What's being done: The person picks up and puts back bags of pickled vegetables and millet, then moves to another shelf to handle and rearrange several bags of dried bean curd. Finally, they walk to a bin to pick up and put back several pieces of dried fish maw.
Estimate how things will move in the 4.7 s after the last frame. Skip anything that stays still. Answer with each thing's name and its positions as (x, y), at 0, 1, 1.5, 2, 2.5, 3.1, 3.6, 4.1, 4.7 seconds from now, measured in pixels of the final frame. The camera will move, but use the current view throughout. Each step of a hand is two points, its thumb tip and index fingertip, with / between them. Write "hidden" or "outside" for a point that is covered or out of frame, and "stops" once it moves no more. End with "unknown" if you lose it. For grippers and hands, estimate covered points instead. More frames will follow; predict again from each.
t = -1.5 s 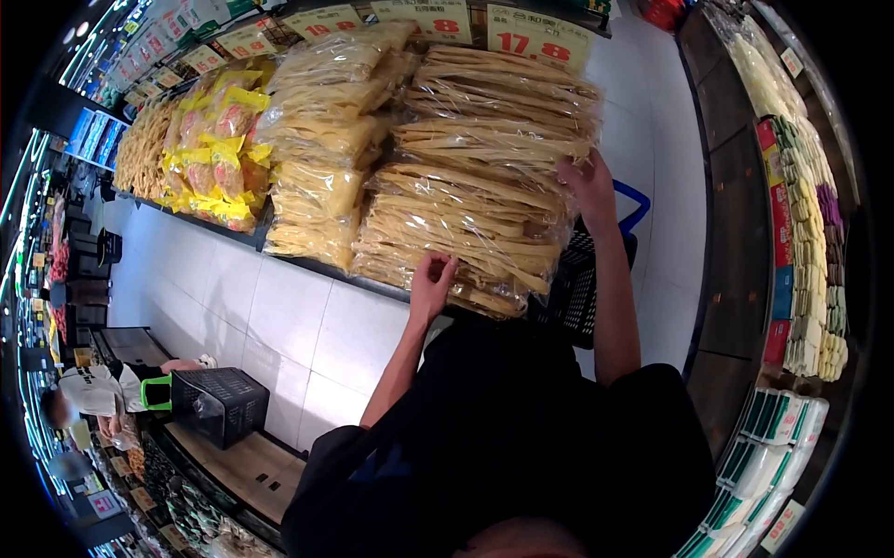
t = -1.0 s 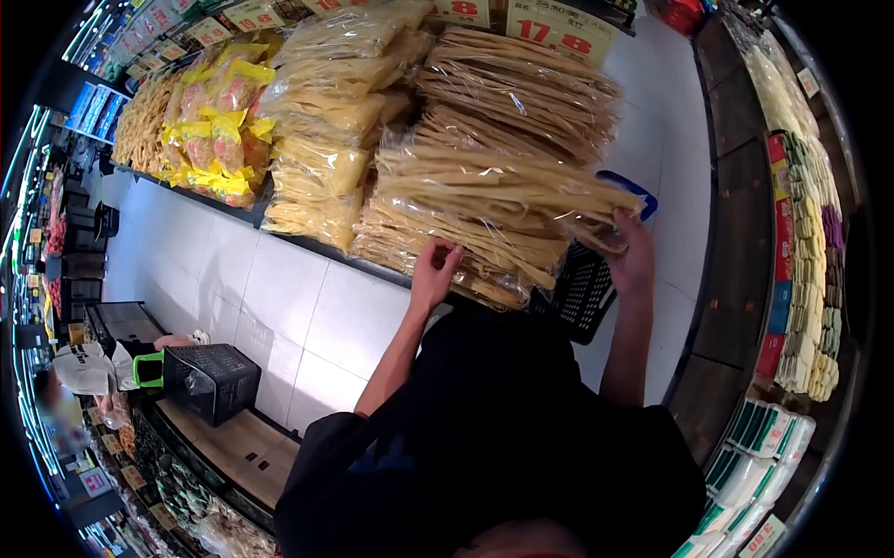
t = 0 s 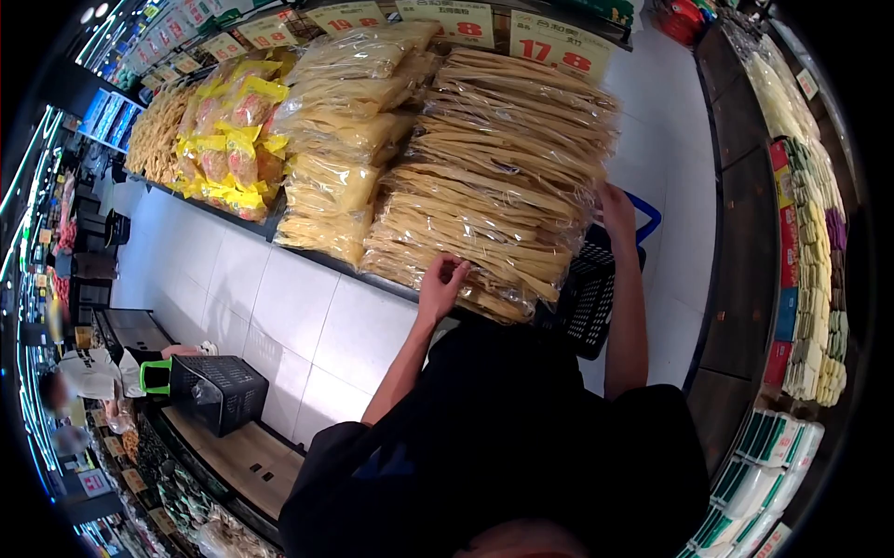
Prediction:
bag of brown dried bean curd sticks: (506, 158) (469, 154) stops
bag of pale dried bean curd: (356, 60) (356, 60) (356, 60) (356, 60) (356, 60) (356, 60) (356, 60) (353, 56) (269, 122)
left hand: (465, 267)/(460, 267) (471, 284)/(470, 275) (371, 274)/(376, 269) (313, 251)/(320, 250) (319, 235)/(327, 233) (286, 207)/(295, 209) (279, 206)/(291, 206) (282, 202)/(294, 201) (267, 188)/(283, 178)
right hand: (597, 184)/(594, 190) (493, 286)/(491, 282) (370, 248)/(372, 246) (304, 262)/(309, 256) (317, 228)/(325, 226) (300, 140)/(307, 139) (343, 71)/(356, 68) (377, 52)/(431, 43) (287, 114)/(315, 98)

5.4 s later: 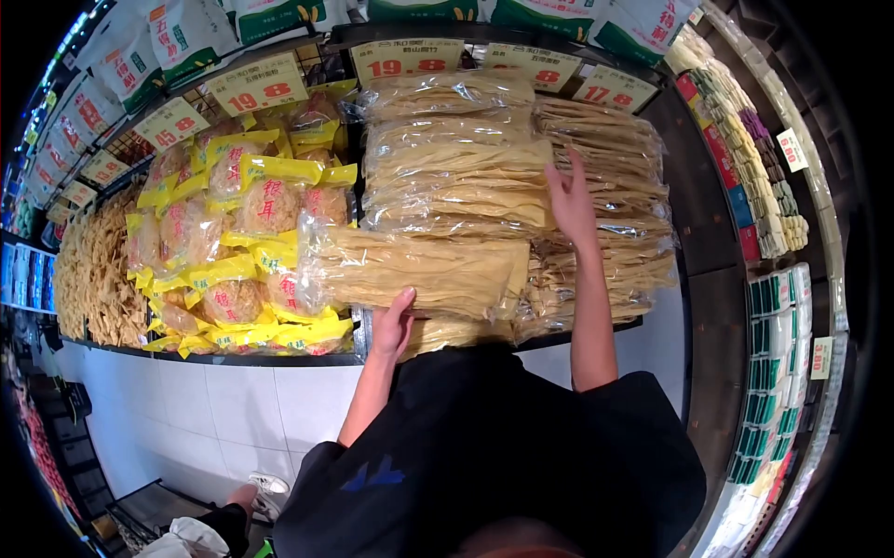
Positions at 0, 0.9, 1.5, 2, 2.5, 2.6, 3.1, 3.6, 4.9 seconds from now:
bag of pale dried bean curd: (416, 271) (414, 283) (418, 295) (413, 278) (414, 275) (414, 275) (426, 271) (453, 153) (468, 182)
bag of pale dried bean curd: (458, 199) (471, 211) (425, 242) (450, 107) (457, 129) stops
left hand: (405, 292)/(406, 282) (407, 301)/(412, 288) (395, 303)/(409, 287) (390, 303)/(407, 286) (398, 302)/(407, 285) (405, 301)/(410, 282) (421, 299)/(427, 281) (421, 294)/(412, 252) (418, 338)/(413, 324)
right hand: (545, 171)/(566, 153) (556, 233)/(585, 206) (509, 248)/(529, 204) (513, 115)/(531, 96) (503, 185)/(513, 160) (486, 231)/(489, 196) (473, 323)/(461, 261) (516, 194)/(499, 142) (499, 330)/(507, 320)

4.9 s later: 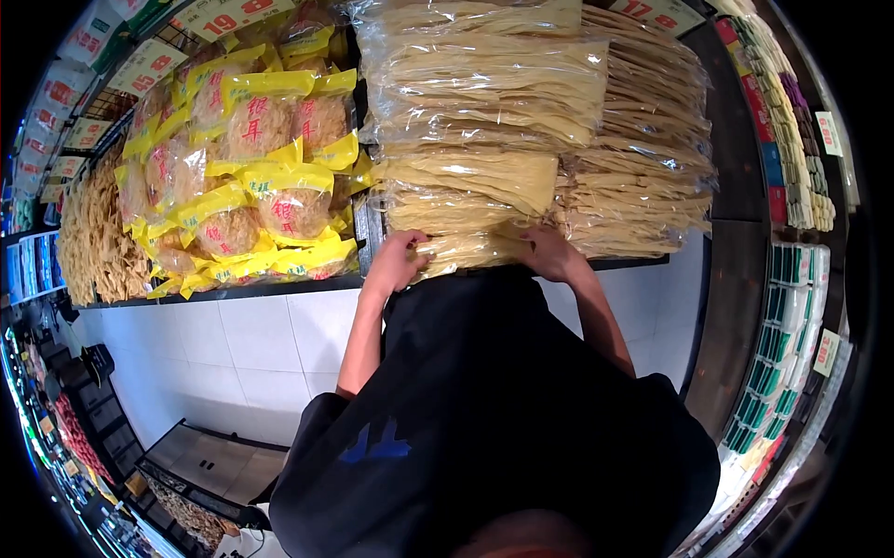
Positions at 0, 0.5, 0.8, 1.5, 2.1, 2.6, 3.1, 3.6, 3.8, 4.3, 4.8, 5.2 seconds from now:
bag of pale dried bean curd: (486, 86) (486, 86) (486, 86) (492, 128) (459, 233) (476, 220) (486, 86) stops
left hand: (428, 259)/(423, 242) (423, 266)/(422, 242) (411, 209)/(406, 198) (357, 161)/(340, 137) (386, 243)/(375, 229) (376, 226)/(369, 207) (386, 128)/(372, 97) (390, 169)/(365, 132) (383, 177)/(363, 144) (381, 171)/(365, 138) (389, 166)/(370, 129) (400, 144)/(375, 104)
right hand: (519, 253)/(527, 242) (514, 236)/(522, 233) (561, 189)/(559, 188) (603, 175)/(630, 143) (528, 266)/(539, 255) (572, 249)/(584, 239) (591, 121)/(599, 98) (584, 164)/(607, 128) (585, 167)/(608, 130) (584, 169)/(607, 129) (582, 169)/(602, 127) (573, 152)/(593, 111)

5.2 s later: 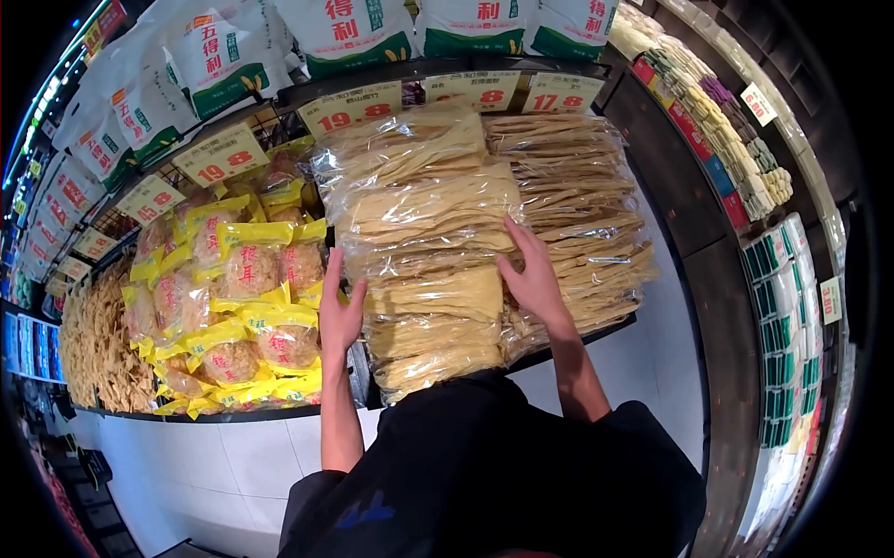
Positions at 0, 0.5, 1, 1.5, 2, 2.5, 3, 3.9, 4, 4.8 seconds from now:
left hand: (363, 283)/(340, 252) (361, 294)/(339, 264) (371, 292)/(347, 263) (367, 292)/(345, 262) (315, 195)/(294, 184) (332, 167)/(315, 158) (332, 207)/(314, 195) (369, 319)/(349, 298) (389, 335)/(367, 312) (409, 406)/(404, 385)
right hand: (500, 260)/(509, 220) (508, 263)/(522, 224) (501, 258)/(519, 220) (500, 261)/(512, 222) (504, 259)/(519, 218) (502, 263)/(518, 223) (500, 269)/(517, 229) (495, 310)/(506, 276) (490, 321)/(494, 291) (446, 404)/(442, 384)

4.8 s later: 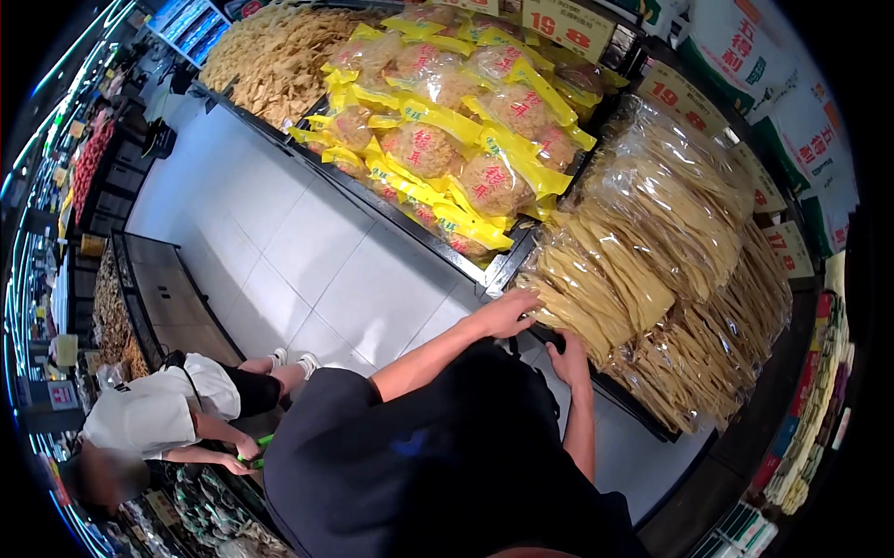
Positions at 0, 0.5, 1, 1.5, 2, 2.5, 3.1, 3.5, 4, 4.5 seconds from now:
left hand: (531, 322)/(542, 304) (422, 352)/(431, 345) (392, 380)/(391, 381) (305, 316)/(311, 315) (269, 299)/(276, 300) (257, 274)/(262, 276) (181, 189)/(186, 190) (193, 141)/(197, 141) (192, 89)/(194, 88) (200, 80)/(203, 75)
right hand: (547, 348)/(557, 332) (530, 356)/(535, 341) (481, 338)/(485, 325) (410, 299)/(414, 301) (346, 235)/(349, 238) (242, 160)/(244, 163) (243, 156)/(246, 160) (252, 148)/(253, 151) (259, 158)/(260, 159) (224, 113)/(226, 116)

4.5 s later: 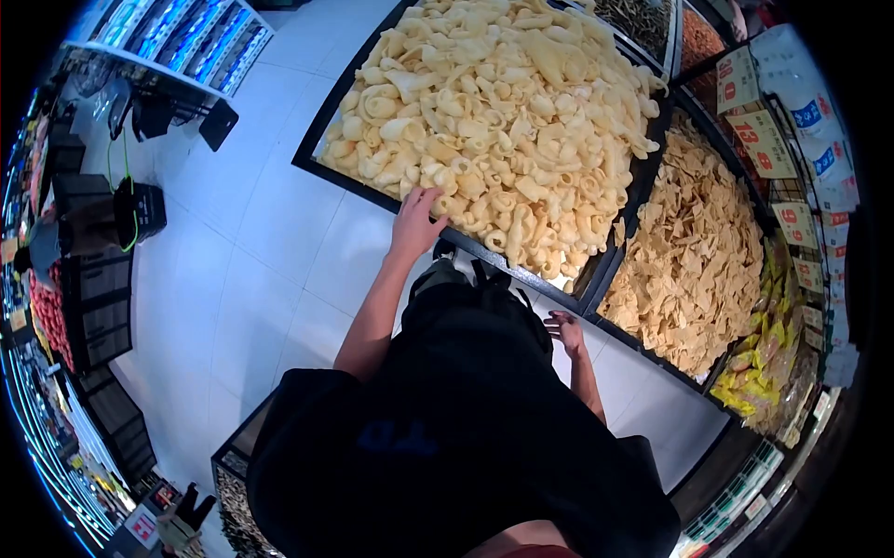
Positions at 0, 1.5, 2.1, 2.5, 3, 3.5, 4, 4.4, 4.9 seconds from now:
long piece of dried fish maw: hidden (521, 228) (520, 220) (536, 197) (574, 65) (573, 76) stops
curled piece of dried fish maw: hidden (477, 219) (477, 219) (477, 219) (470, 216) (477, 180) (528, 56) (544, 62) (544, 62)
left hand: (447, 219)/(440, 196) (473, 222)/(473, 208) (467, 241)/(476, 223) (465, 236)/(472, 223) (453, 233)/(459, 220) (442, 199)/(447, 178) (508, 58)/(503, 42) (473, 103)/(473, 92) (451, 198)/(461, 191)
right hand: (559, 318)/(550, 315) (542, 311)/(540, 308) (515, 240)/(534, 209) (529, 224)/(553, 190) (566, 78)/(593, 54) (570, 202)/(578, 186) (553, 244)/(560, 230) (556, 250)/(560, 237) (622, 239)/(637, 229)

